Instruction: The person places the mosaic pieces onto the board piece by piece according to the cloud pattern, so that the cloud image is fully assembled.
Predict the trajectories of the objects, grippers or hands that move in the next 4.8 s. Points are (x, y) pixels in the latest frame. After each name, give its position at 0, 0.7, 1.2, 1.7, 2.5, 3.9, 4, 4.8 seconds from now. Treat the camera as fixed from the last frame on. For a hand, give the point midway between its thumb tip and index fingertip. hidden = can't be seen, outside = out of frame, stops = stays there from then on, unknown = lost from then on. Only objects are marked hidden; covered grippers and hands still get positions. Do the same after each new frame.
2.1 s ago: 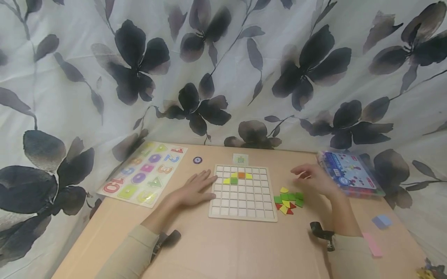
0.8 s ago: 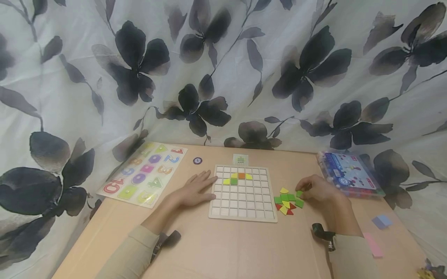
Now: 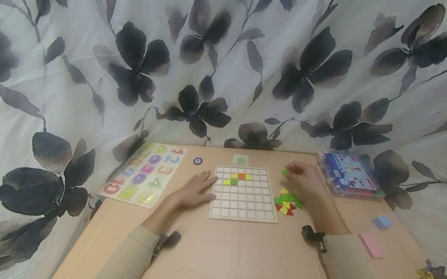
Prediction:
green square mosaic piece: (285, 173) (261, 163) (246, 171) (243, 180) stops
right hand: (285, 171) (262, 164) (247, 173) (243, 180) (242, 183) (268, 171) (271, 172) (289, 190)

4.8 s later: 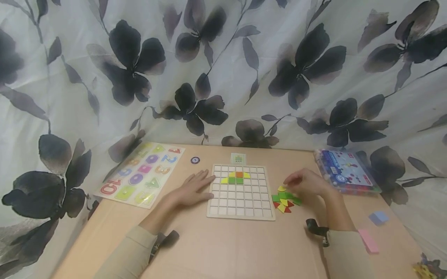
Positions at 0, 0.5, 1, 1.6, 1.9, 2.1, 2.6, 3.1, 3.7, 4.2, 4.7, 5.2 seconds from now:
green square mosaic piece: (288, 195) (288, 195) (287, 195) (288, 195) (288, 194) (288, 193) (281, 179) (269, 174) (254, 177) (250, 178) (247, 180) (247, 181)
right hand: (286, 187) (286, 196) (286, 196) (287, 196) (287, 195) (288, 193) (282, 178) (270, 174) (254, 177) (249, 178) stops

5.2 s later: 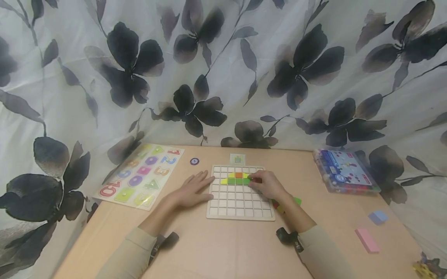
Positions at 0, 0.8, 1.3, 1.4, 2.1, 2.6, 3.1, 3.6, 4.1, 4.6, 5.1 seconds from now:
yellow triangle mosaic piece: (280, 189) (280, 189) (280, 189) (280, 189) (280, 189) (278, 187) (273, 178) (264, 175) (256, 177) (253, 181) (253, 182)
right hand: (247, 182) (257, 171) (272, 176) (275, 178) (279, 189) (277, 188) (272, 178) (263, 175) (255, 177) (252, 181) (250, 182)

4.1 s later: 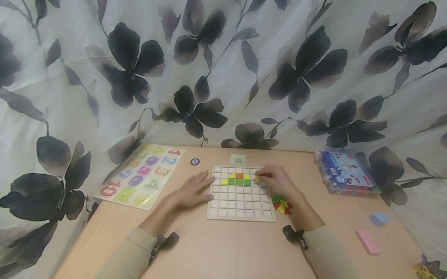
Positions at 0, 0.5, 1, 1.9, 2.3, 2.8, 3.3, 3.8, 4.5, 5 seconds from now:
right hand: (256, 177) (252, 182) (251, 183) (251, 183) (253, 181) (265, 182) (278, 198) (281, 212) stops

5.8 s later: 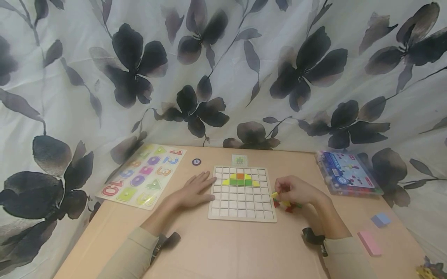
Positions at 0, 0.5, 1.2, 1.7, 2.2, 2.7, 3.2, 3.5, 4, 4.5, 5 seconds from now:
yellow triangle mosaic piece: (275, 195) (270, 188) (254, 185) (242, 183) (229, 183) (227, 187) stops
right hand: (278, 198) (269, 190) (253, 186) (241, 185) (228, 185) (225, 189) (225, 190) (225, 190) (225, 187) (238, 177) (259, 176)

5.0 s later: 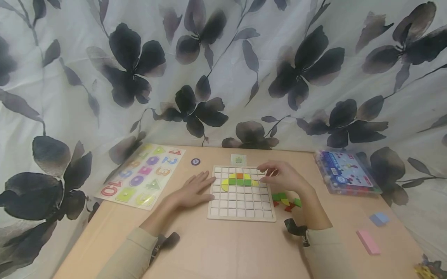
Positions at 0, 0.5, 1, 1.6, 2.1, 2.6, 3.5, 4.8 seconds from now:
green square mosaic piece: (276, 197) (276, 197) (276, 197) (275, 197) (274, 194) (274, 194) (267, 180) (236, 181)
right hand: (258, 176) (273, 182) (273, 194) (273, 197) (273, 196) (273, 195) (266, 180) (236, 182)

